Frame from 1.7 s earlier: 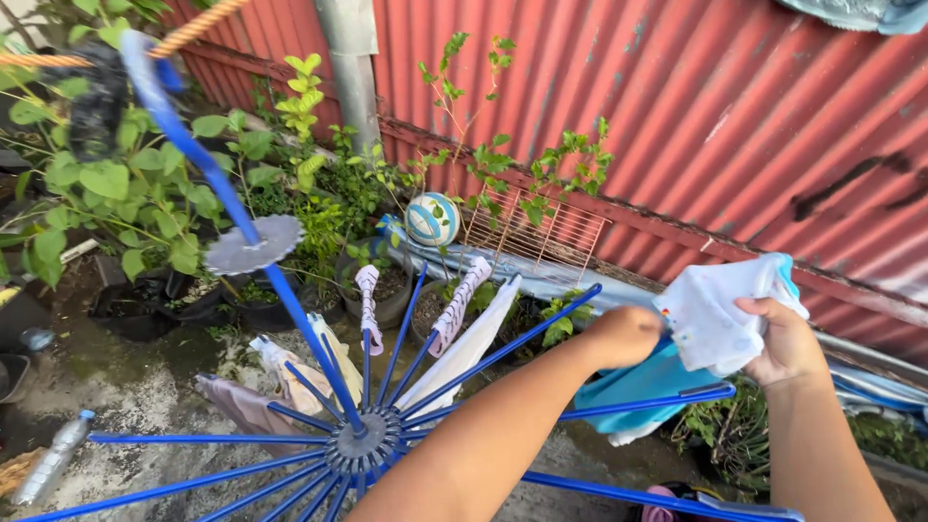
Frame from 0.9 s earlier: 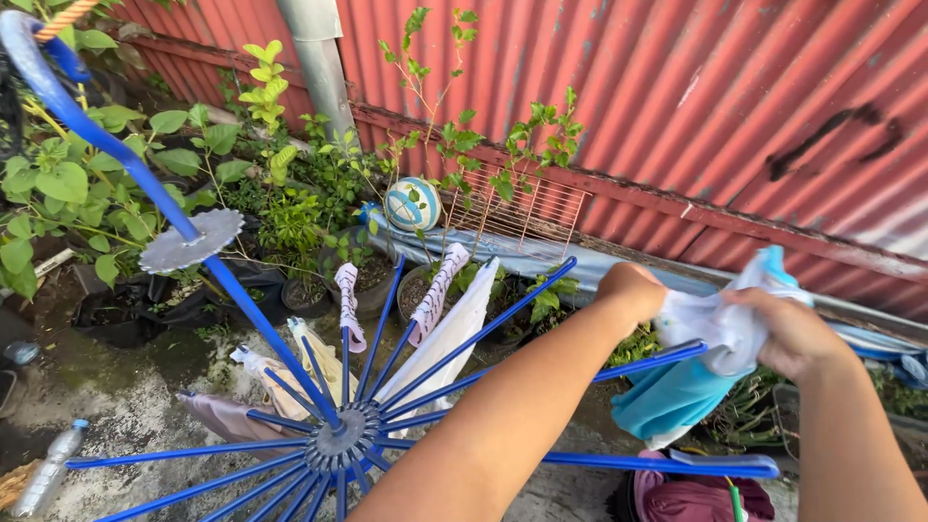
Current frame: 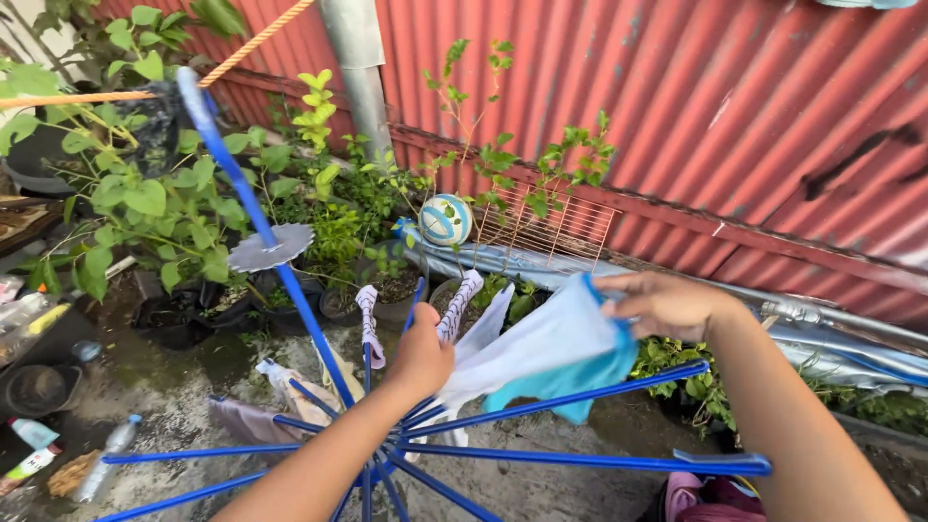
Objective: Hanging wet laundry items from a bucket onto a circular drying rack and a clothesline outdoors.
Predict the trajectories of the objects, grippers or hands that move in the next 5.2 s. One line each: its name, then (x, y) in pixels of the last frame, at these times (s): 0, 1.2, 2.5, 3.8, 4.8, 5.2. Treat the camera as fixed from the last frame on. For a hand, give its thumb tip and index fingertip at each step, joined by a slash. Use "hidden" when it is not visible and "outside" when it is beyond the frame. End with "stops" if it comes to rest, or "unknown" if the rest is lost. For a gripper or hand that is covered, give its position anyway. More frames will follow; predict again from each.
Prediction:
white and turquoise garment: (558, 352) (557, 368) (515, 383) (535, 384) (464, 422) (500, 400)
blue circular drying rack: (370, 432) (410, 429) (324, 440) (350, 431) (331, 445) (359, 434)
left hand: (445, 340)/(436, 323) (548, 325)/(537, 327) (504, 379)/(513, 349) (525, 363)/(522, 351) (457, 409)/(461, 396) (447, 419)/(460, 389)
right hand: (609, 303)/(592, 282) (640, 357)/(650, 361) (569, 395)/(548, 327) (638, 344)/(631, 331) (527, 403)/(517, 386) (625, 365)/(623, 357)

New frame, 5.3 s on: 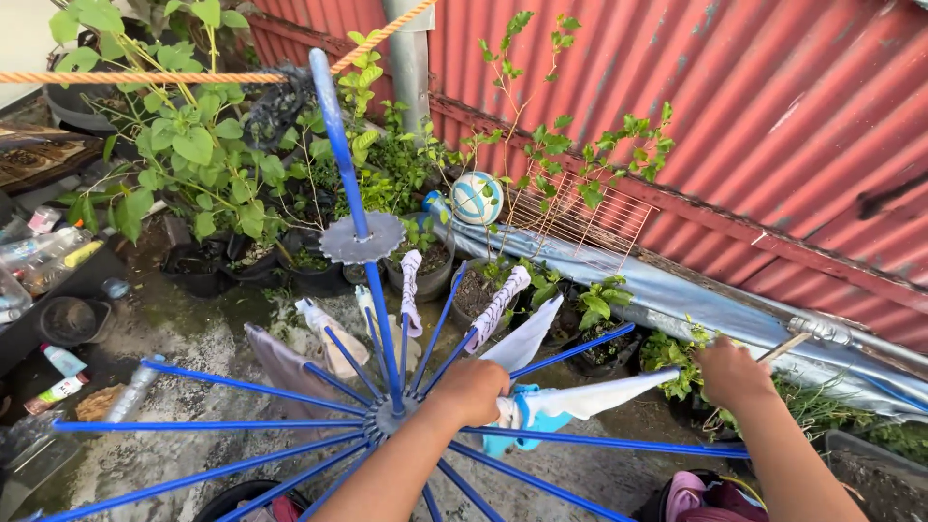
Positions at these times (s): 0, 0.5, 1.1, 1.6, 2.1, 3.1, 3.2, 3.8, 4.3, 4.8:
white and turquoise garment: (548, 407) (550, 425) (520, 425) (555, 424) (534, 430) (485, 327) stops
blue circular drying rack: (397, 421) (404, 411) (386, 420) (400, 418) (406, 408) (494, 324) stops
pale pink-beige garment: hidden hidden hidden hidden hidden (298, 520) (298, 520) (298, 520) outside outside
left hand: (493, 414)/(506, 391) (473, 417)/(479, 400) (446, 427)/(447, 412) (509, 424)/(558, 416) (467, 418)/(474, 405) outside outside outside outside outside
right hand: (691, 380)/(679, 358) (647, 408)/(637, 390) (581, 402)/(576, 395) (578, 390)/(577, 389) (573, 420)/(548, 380) unknown

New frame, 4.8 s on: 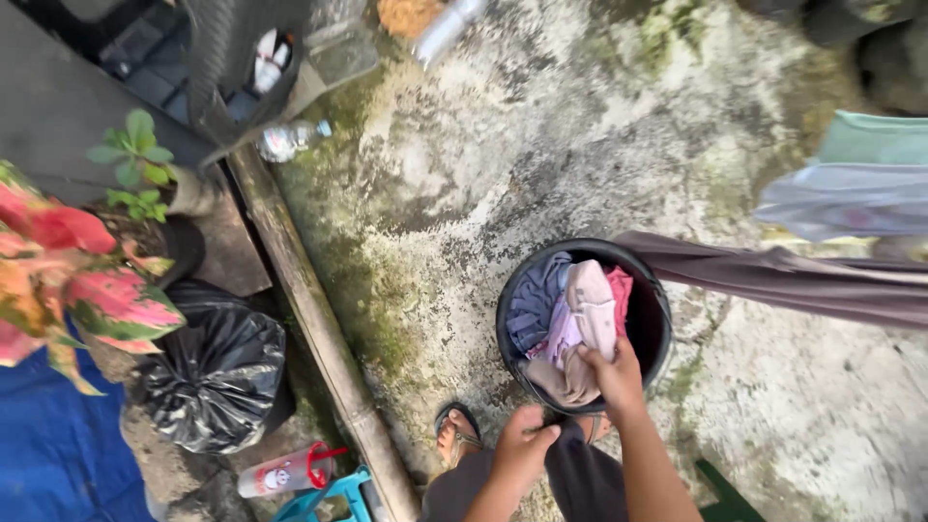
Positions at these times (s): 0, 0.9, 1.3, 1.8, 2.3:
pale pink-beige garment: (583, 334) outside hidden hidden hidden
left hand: (555, 429)/(542, 409) outside unknown
right hand: (584, 352)/(594, 342) outside unknown

